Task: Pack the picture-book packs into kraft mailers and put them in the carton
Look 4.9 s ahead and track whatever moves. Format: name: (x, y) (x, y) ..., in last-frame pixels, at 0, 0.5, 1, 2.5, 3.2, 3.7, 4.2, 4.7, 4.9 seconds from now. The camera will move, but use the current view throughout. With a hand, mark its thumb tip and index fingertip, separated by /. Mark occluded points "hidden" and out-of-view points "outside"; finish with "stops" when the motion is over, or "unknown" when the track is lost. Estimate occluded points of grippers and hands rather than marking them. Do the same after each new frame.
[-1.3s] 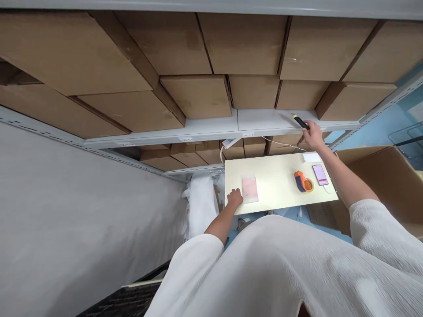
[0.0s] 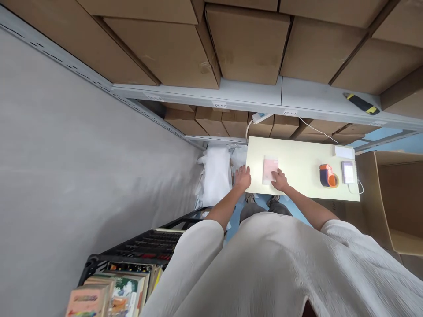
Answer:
pink picture-book pack: (270, 170) (270, 169) (271, 167) (257, 153) (255, 152) (260, 151) stops
left hand: (249, 177)/(250, 166) (266, 180)/(269, 171) (267, 173)/(263, 165) (251, 154)/(252, 150) (253, 161)/(255, 156) (253, 166)/(253, 158) (253, 209)/(250, 200) (225, 298)/(213, 290) outside
right hand: (273, 182)/(272, 173) (272, 178)/(272, 172) (272, 178)/(272, 173) (260, 156)/(260, 153) (265, 161)/(265, 157) (273, 162)/(270, 160) (264, 193)/(258, 192) (226, 270)/(219, 270) outside

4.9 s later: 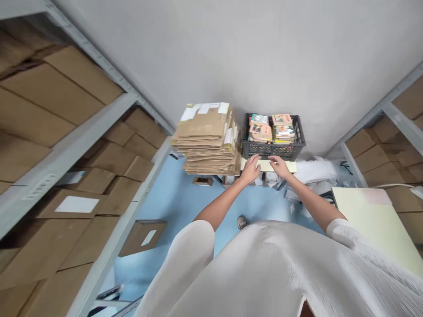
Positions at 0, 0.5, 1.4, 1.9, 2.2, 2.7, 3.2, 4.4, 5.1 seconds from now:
small kraft mailer box with white labels: (202, 122) (208, 122) (226, 107) (296, 138) (344, 171) (383, 214) (379, 230) (362, 227) (362, 231)
left hand: (259, 166)/(262, 158) (197, 140)/(203, 133) (212, 126)/(220, 117) (288, 150)/(298, 148) (336, 177)/(345, 179) (371, 207)/(380, 216) (366, 214)/(374, 226) (353, 228)/(359, 225) (354, 235)/(358, 231)
right hand: (269, 162)/(267, 158) (218, 140)/(220, 131) (230, 130)/(230, 118) (299, 156)/(298, 146) (348, 189)/(347, 180) (379, 226)/(382, 219) (368, 227)/(374, 228) (382, 249)/(383, 246) (384, 258)/(385, 257)

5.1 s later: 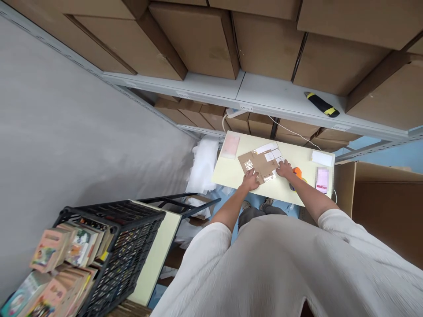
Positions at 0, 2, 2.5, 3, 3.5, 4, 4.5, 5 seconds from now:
left hand: (258, 183)/(258, 173) (250, 150)/(246, 147) (252, 160)/(250, 154) (245, 151)/(243, 143) (243, 144)/(243, 139) (244, 149)/(244, 144) (242, 153)/(247, 144) (244, 153)/(243, 149)
right hand: (277, 169)/(279, 164) (273, 165)/(275, 163) (277, 167)/(282, 164) (278, 162)/(283, 157) (272, 167)/(276, 159) (268, 164)/(270, 162) (268, 166)/(283, 152) (270, 165)/(272, 157)

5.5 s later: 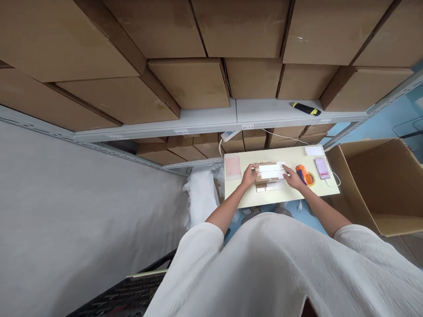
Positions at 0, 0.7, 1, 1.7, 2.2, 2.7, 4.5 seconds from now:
orange and blue tape dispenser: (304, 175) (304, 175) (303, 175) (289, 159) (273, 160) (277, 159) (272, 162)
left hand: (258, 172)/(256, 168) (266, 177)/(269, 171) (266, 177)/(269, 172) (262, 178)/(268, 172) stops
right hand: (283, 174)/(281, 165) (291, 171)/(291, 166) (298, 177)/(301, 179) (296, 161)/(292, 161) (279, 162)/(280, 160) (277, 167)/(287, 158) (281, 170)/(283, 161)

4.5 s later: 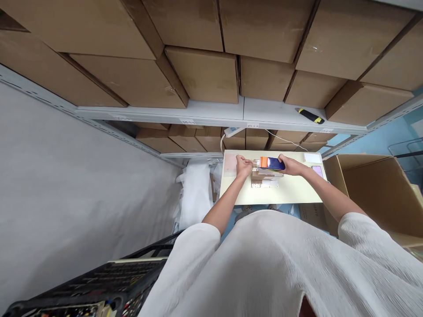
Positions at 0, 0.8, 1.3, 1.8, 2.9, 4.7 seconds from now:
orange and blue tape dispenser: (272, 164) (269, 164) (269, 164) (268, 163) (302, 168) (302, 170)
right hand: (279, 172)/(282, 163) (276, 169)/(276, 162) (277, 169)/(276, 162) (275, 170)/(274, 163) (311, 174)/(307, 168) (301, 176)/(304, 172)

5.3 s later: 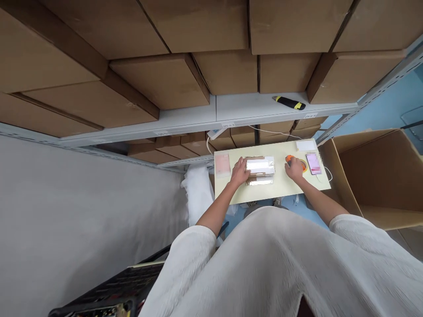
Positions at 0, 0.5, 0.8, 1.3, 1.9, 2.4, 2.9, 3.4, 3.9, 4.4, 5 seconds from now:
small kraft mailer box with white labels: (260, 170) (257, 168) (258, 160) (257, 166) (257, 165) (257, 161) stops
left hand: (249, 170)/(246, 158) (248, 161)/(243, 157) (245, 155)/(242, 151) (248, 175)/(241, 164) (243, 159)/(236, 155) (242, 163)/(238, 159) (253, 168)/(259, 161) (250, 173)/(246, 162) (239, 168)/(240, 161) (220, 167)/(216, 166) (221, 169)/(218, 165)
right hand: (286, 164)/(289, 159) (268, 160)/(271, 156) (269, 154)/(273, 149) (270, 168)/(272, 167) (269, 158)/(272, 153) (275, 159)/(273, 157) (263, 165)/(257, 161) (264, 167)/(266, 157) (263, 170)/(264, 151) (265, 171)/(265, 151) (267, 170)/(264, 150)

